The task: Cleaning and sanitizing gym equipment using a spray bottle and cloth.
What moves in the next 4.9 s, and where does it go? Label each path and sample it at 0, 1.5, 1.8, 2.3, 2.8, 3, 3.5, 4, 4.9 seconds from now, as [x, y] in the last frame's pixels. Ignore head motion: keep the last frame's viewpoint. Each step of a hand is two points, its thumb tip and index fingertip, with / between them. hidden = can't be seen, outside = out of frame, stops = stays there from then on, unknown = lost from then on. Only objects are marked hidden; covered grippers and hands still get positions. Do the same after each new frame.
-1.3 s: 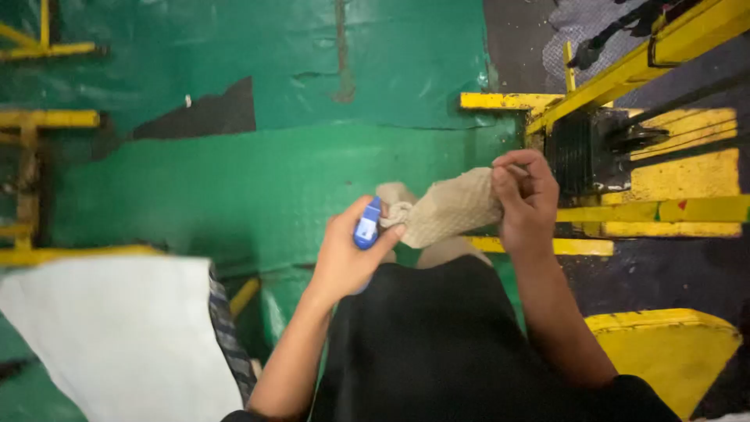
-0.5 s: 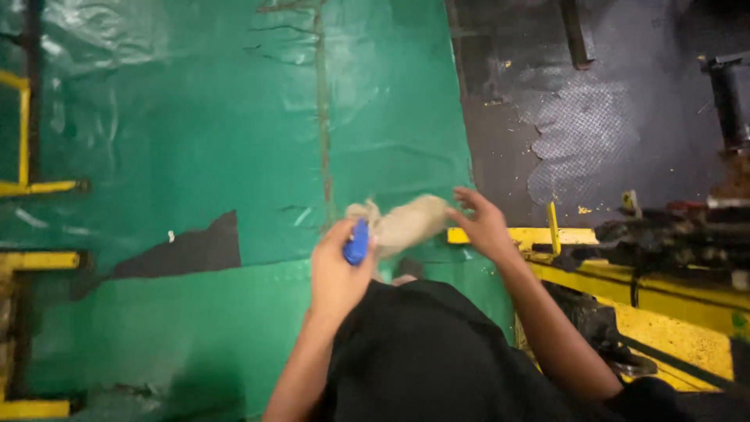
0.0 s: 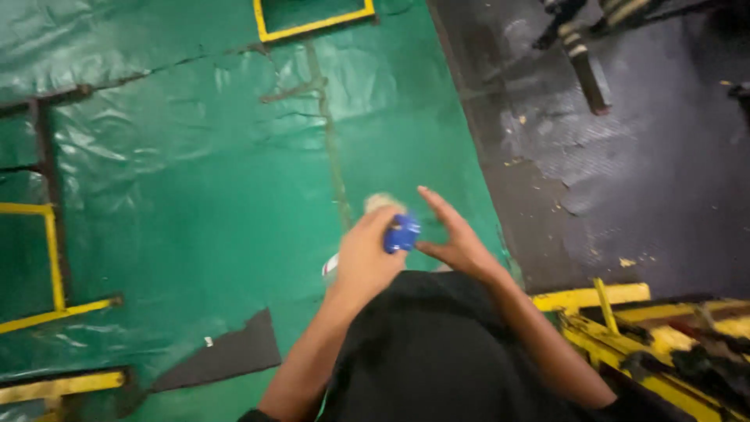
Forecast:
clear spray bottle with blue trigger: [400, 234] outside outside outside outside outside outside outside outside
beige cleaning cloth: [381, 206] outside outside outside outside outside outside outside outside
left hand: [402, 241]/[400, 212] outside outside outside outside outside outside outside outside
right hand: [418, 244]/[423, 187] outside outside outside outside outside outside outside outside

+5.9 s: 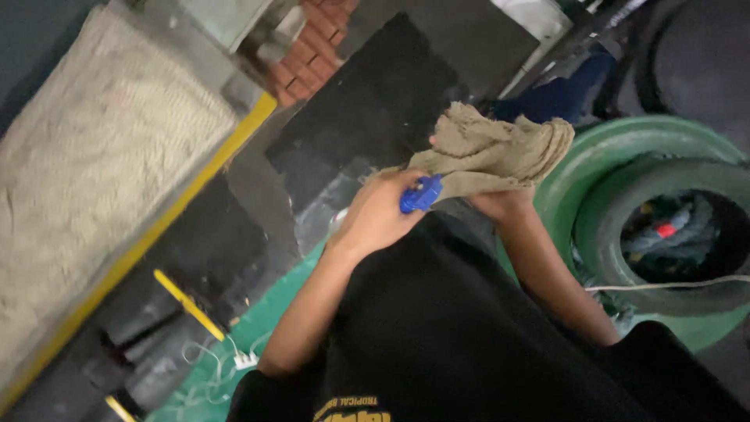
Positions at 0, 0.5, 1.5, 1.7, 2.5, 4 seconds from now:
clear spray bottle with blue trigger: [418, 196] [489, 84] outside outside outside outside
beige cleaning cloth: [492, 152] [580, 89] outside outside outside outside
left hand: [425, 207]/[428, 183] [488, 96]/[509, 67] outside outside outside outside
right hand: [522, 131]/[468, 112] [623, 89]/[580, 54] outside outside outside outside

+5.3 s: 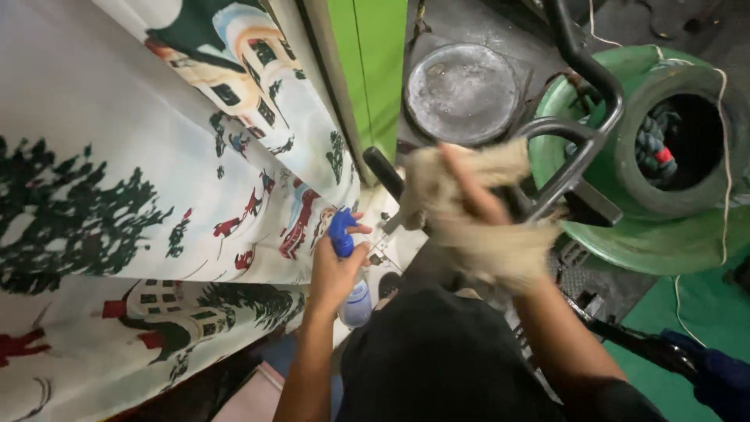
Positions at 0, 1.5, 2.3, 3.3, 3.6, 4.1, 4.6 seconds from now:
clear spray bottle with blue trigger: [350, 275] [370, 296] [380, 303] [391, 285] [403, 284] [423, 256] [537, 218]
beige cleaning cloth: [475, 217] [377, 183] [453, 175] [462, 218] [417, 189] [417, 188] [409, 188]
left hand: [366, 244]/[360, 217] [382, 264]/[377, 243] [383, 260]/[373, 248] [402, 245]/[389, 228] [405, 243]/[392, 229] [425, 216]/[421, 205] [432, 203]/[423, 195]
right hand: [437, 219]/[447, 153] [370, 176]/[374, 160] [441, 203]/[433, 150] [457, 253]/[440, 202] [411, 239]/[404, 169] [437, 274]/[427, 206] [537, 233]/[520, 194]

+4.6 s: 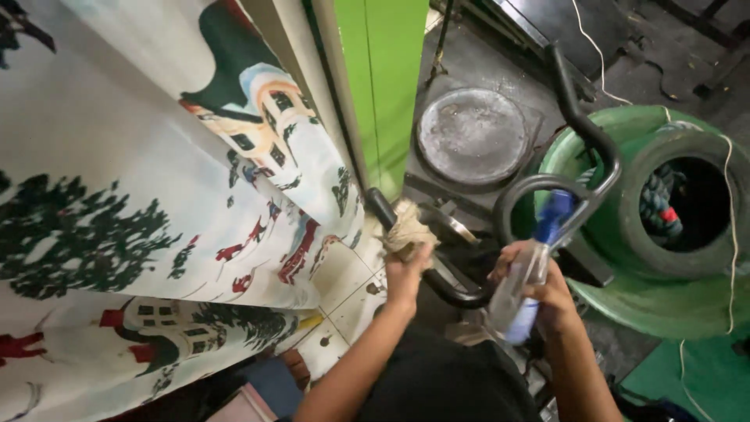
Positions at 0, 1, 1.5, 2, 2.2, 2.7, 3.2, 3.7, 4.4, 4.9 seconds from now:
clear spray bottle with blue trigger: [525, 275] [534, 274] [532, 262] [535, 264] [537, 264] [532, 265] [521, 265] [529, 258] [541, 277] [602, 334]
beige cleaning cloth: [407, 230] [411, 254] [356, 244] [398, 223] [406, 218] [431, 265] [423, 243] [390, 201] [377, 214] [367, 271]
left hand: [427, 247]/[420, 237] [406, 270]/[395, 277] [348, 251]/[338, 235] [409, 211]/[389, 200] [399, 202]/[396, 193] [422, 252]/[422, 245] [415, 222]/[400, 220] [381, 184]/[385, 173] [346, 225]/[347, 230] [368, 261]/[354, 260]
right hand: [523, 290]/[511, 249] [548, 272]/[500, 256] [549, 261]/[507, 237] [555, 264]/[521, 232] [555, 262]/[520, 233] [546, 266]/[497, 227] [529, 249]/[489, 245] [549, 245]/[511, 233] [559, 261]/[522, 248] [619, 322]/[578, 306]

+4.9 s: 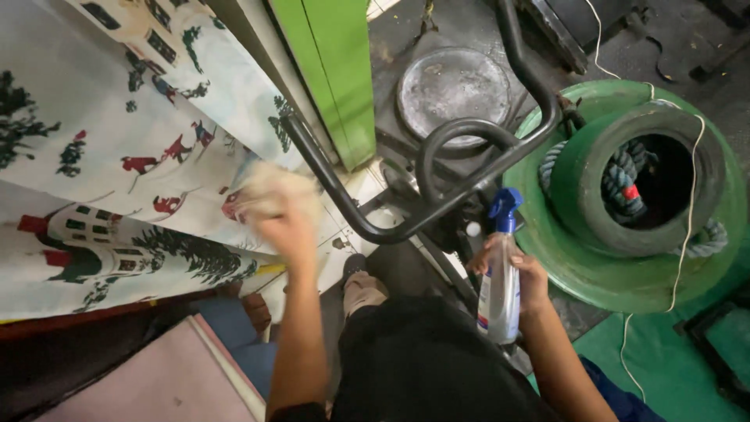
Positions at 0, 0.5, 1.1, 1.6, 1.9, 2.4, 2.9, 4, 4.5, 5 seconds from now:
clear spray bottle with blue trigger: [500, 274] [436, 238] [427, 229] [432, 254] [490, 288] [502, 308] [454, 268] [509, 218] [525, 221] [555, 214]
beige cleaning cloth: [279, 196] [325, 192] [309, 149] [360, 230] [365, 241] [411, 229] [417, 237] [490, 168] [473, 184] [445, 208]
left hand: [278, 185]/[270, 186] [318, 179]/[313, 177] [314, 135]/[303, 128] [368, 226]/[373, 219] [379, 250]/[384, 248] [420, 231]/[407, 219] [407, 233]/[415, 215] [468, 195]/[476, 159] [460, 214]/[479, 187] [431, 244]/[442, 229]
right hand: [516, 262]/[485, 248] [451, 224]/[425, 210] [446, 218]/[424, 200] [443, 237]/[422, 223] [501, 273]/[477, 258] [518, 295]/[495, 276] [435, 270]/[443, 236] [518, 200]/[528, 188] [530, 203]/[538, 191] [568, 196]/[577, 188]

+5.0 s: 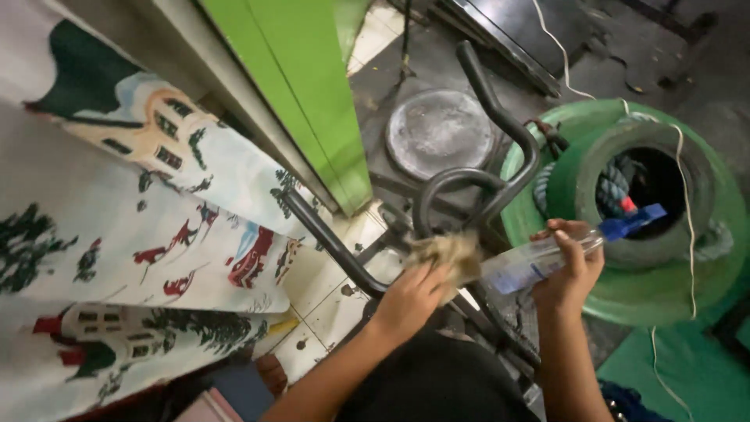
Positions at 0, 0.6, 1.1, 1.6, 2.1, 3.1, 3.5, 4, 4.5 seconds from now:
clear spray bottle with blue trigger: [553, 254] [535, 316] [535, 305] [564, 259] [575, 266] [475, 300] [427, 313] [407, 296] [388, 278]
beige cleaning cloth: [446, 258] [429, 207] [480, 176] [481, 217] [459, 175] [428, 305] [396, 333] [400, 336] [526, 245]
left hand: [438, 295]/[448, 279] [430, 240]/[422, 210] [486, 176]/[479, 161] [477, 257]/[496, 236] [464, 195]/[463, 158] [447, 312]/[468, 268] [423, 339]/[438, 308] [403, 310]/[431, 288] [387, 292]/[407, 269]
right hand: [562, 237]/[569, 227] [550, 300]/[559, 296] [547, 291]/[556, 285] [566, 243]/[575, 232] [570, 251]/[579, 239] [474, 277]/[470, 244] [483, 289]/[437, 261] [444, 312]/[445, 309] [573, 219]/[578, 222]

